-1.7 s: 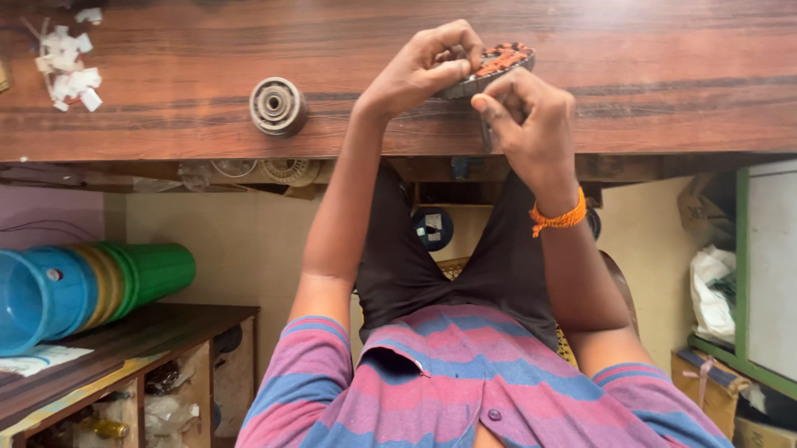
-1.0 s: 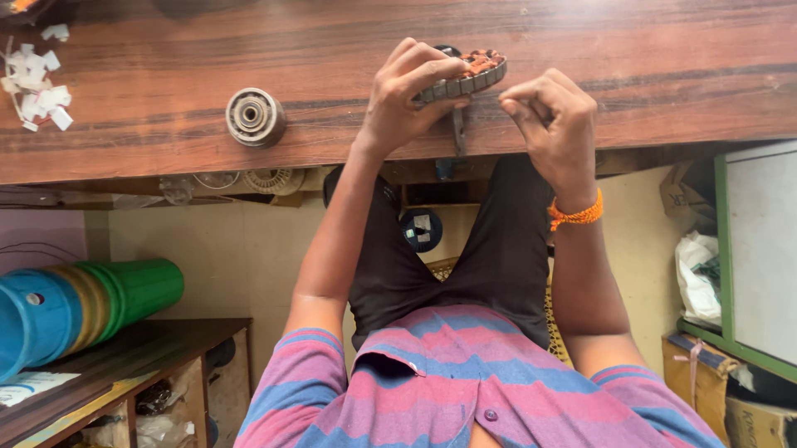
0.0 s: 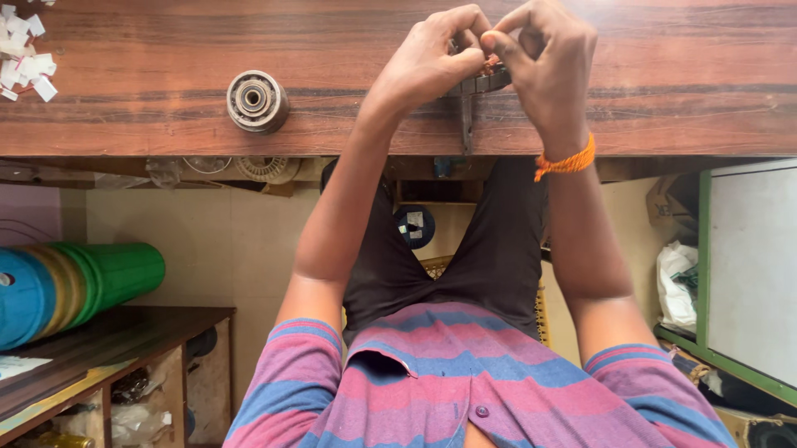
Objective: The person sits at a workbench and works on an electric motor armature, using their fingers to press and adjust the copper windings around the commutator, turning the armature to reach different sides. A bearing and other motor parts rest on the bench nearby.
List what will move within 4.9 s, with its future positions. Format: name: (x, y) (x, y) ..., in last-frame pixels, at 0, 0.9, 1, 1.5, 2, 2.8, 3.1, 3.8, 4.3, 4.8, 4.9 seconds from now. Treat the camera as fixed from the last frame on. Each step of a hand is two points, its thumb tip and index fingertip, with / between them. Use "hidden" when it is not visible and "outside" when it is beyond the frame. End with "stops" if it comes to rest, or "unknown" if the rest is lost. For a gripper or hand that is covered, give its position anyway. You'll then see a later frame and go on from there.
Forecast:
left hand: (488, 57)/(482, 48) (492, 99)/(485, 57) (492, 99)/(484, 61) (481, 102)/(479, 66) (495, 53)/(489, 33) (468, 78)/(468, 71) (463, 87)/(466, 73) (479, 101)/(477, 66) (482, 98)/(479, 62) (474, 58)/(482, 55) (471, 63)/(475, 60)
right hand: (484, 31)/(498, 31) (492, 122)/(494, 118) (507, 115)/(510, 110) (489, 70)/(499, 74) (494, 27)/(504, 24) (471, 101)/(479, 106) (465, 128)/(467, 131) (502, 76)/(503, 80) (493, 40)/(494, 40) (497, 42)/(511, 40) (489, 62)/(504, 60)

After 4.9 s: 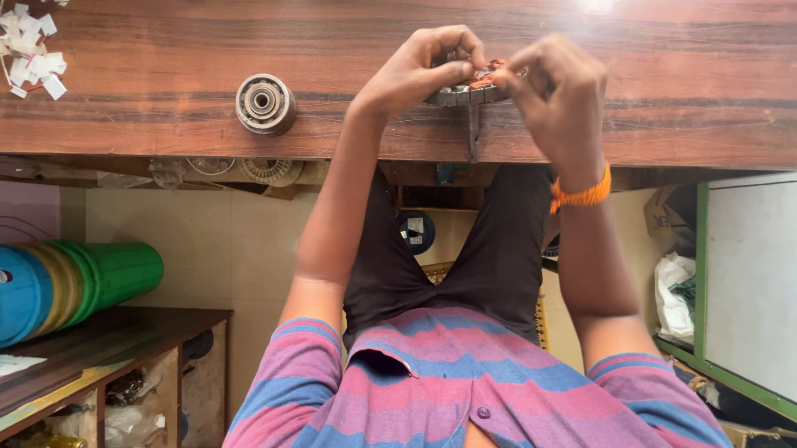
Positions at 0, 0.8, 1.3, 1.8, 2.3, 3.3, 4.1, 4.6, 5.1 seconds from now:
left hand: (476, 72)/(480, 69) (483, 112)/(488, 81) (479, 110)/(489, 82) (486, 108)/(492, 65) (489, 102)/(494, 69) (506, 103)/(489, 68) (509, 101)/(485, 65) (509, 86)/(486, 58) (491, 57)/(490, 51)
right hand: (495, 71)/(509, 70) (485, 145)/(477, 139) (527, 137)/(520, 124) (535, 129)/(520, 140) (534, 51)/(518, 53) (525, 82)/(530, 78) (515, 67)/(519, 67) (502, 37)/(506, 39) (507, 41)/(519, 49)

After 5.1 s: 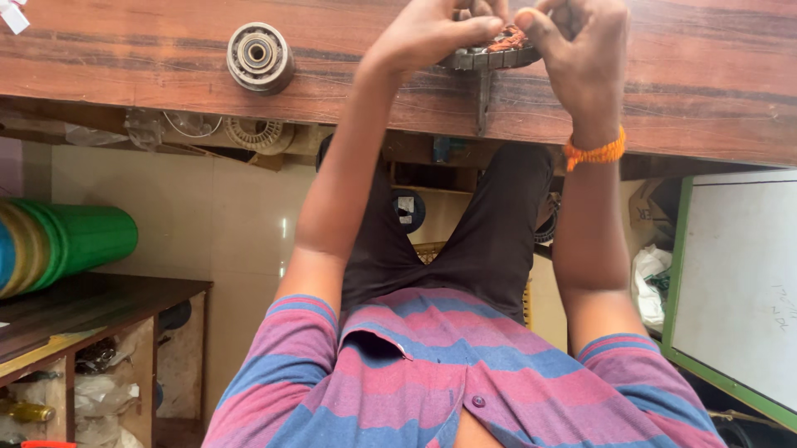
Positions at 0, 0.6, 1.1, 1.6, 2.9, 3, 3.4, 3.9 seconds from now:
left hand: (502, 28)/(501, 21) (497, 49)/(499, 20) (489, 84)/(498, 44) (492, 82)/(489, 43) (488, 38)/(491, 38) (487, 40)/(488, 43) (486, 79)/(487, 40) (505, 80)/(490, 43)
right hand: (523, 11)/(533, 21) (481, 113)/(483, 122) (522, 96)/(522, 95) (523, 59)/(523, 56) (492, 71)/(502, 72) (485, 75)/(495, 79) (477, 95)/(483, 94) (538, 66)/(549, 71)

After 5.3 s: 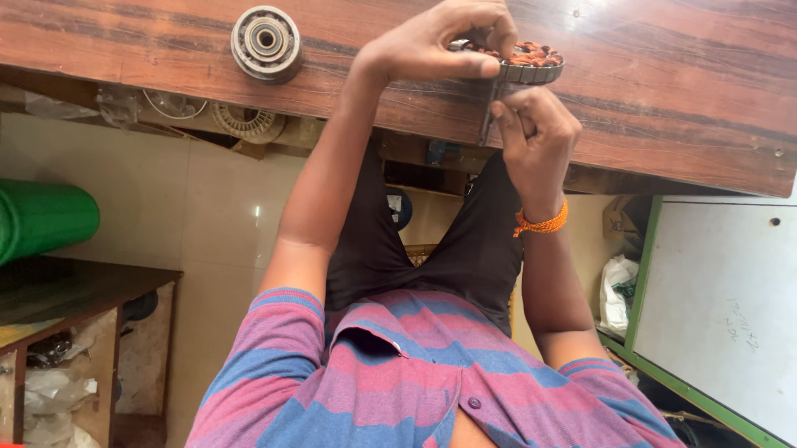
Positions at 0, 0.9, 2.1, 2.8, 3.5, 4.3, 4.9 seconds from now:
left hand: (500, 75)/(502, 53) (520, 91)/(500, 50) (505, 76)/(513, 49) (505, 92)/(521, 48) (524, 40)/(511, 23) (497, 47)/(498, 44) (510, 88)/(522, 51)
right hand: (497, 104)/(502, 109) (546, 44)/(550, 44) (496, 101)/(501, 105) (534, 75)/(540, 72) (535, 21)/(543, 20) (480, 104)/(489, 113) (541, 103)/(545, 106)

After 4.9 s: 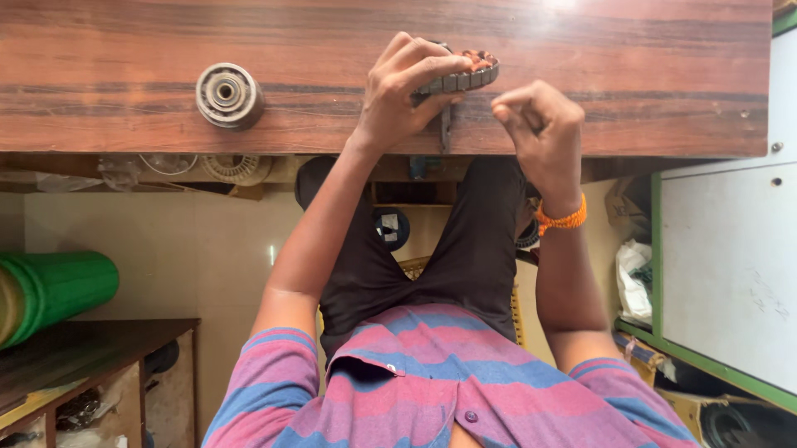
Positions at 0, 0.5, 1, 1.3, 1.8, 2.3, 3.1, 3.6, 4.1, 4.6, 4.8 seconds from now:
left hand: (465, 97)/(466, 62) (468, 95)/(461, 61) (464, 53)/(465, 49) (441, 68)/(449, 64) (463, 100)/(461, 55) (470, 98)/(470, 60) (470, 49)/(474, 44) (444, 67)/(451, 62) (476, 98)/(474, 59) (473, 98)/(472, 60) (474, 94)/(465, 63)
right hand: (496, 105)/(501, 107) (476, 43)/(480, 45) (467, 43)/(480, 43) (450, 98)/(456, 97) (464, 119)/(464, 118) (486, 70)/(491, 71) (479, 36)/(495, 38) (451, 99)/(457, 100) (495, 107)/(494, 104) (485, 51)/(489, 48) (480, 41)/(486, 37)

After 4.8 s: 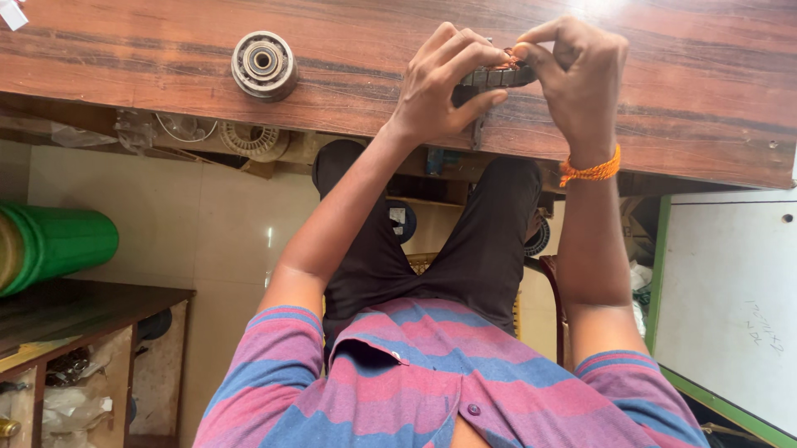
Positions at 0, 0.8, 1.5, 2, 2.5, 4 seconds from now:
left hand: (507, 94)/(502, 61) (489, 62)/(488, 62) (506, 95)/(514, 59) (504, 92)/(509, 55) (519, 45)/(522, 36) (499, 99)/(499, 60)
right hand: (520, 41)/(526, 37) (481, 93)/(491, 99) (524, 99)/(530, 102) (523, 53)/(525, 52) (520, 24)/(537, 28) (526, 98)/(531, 94)

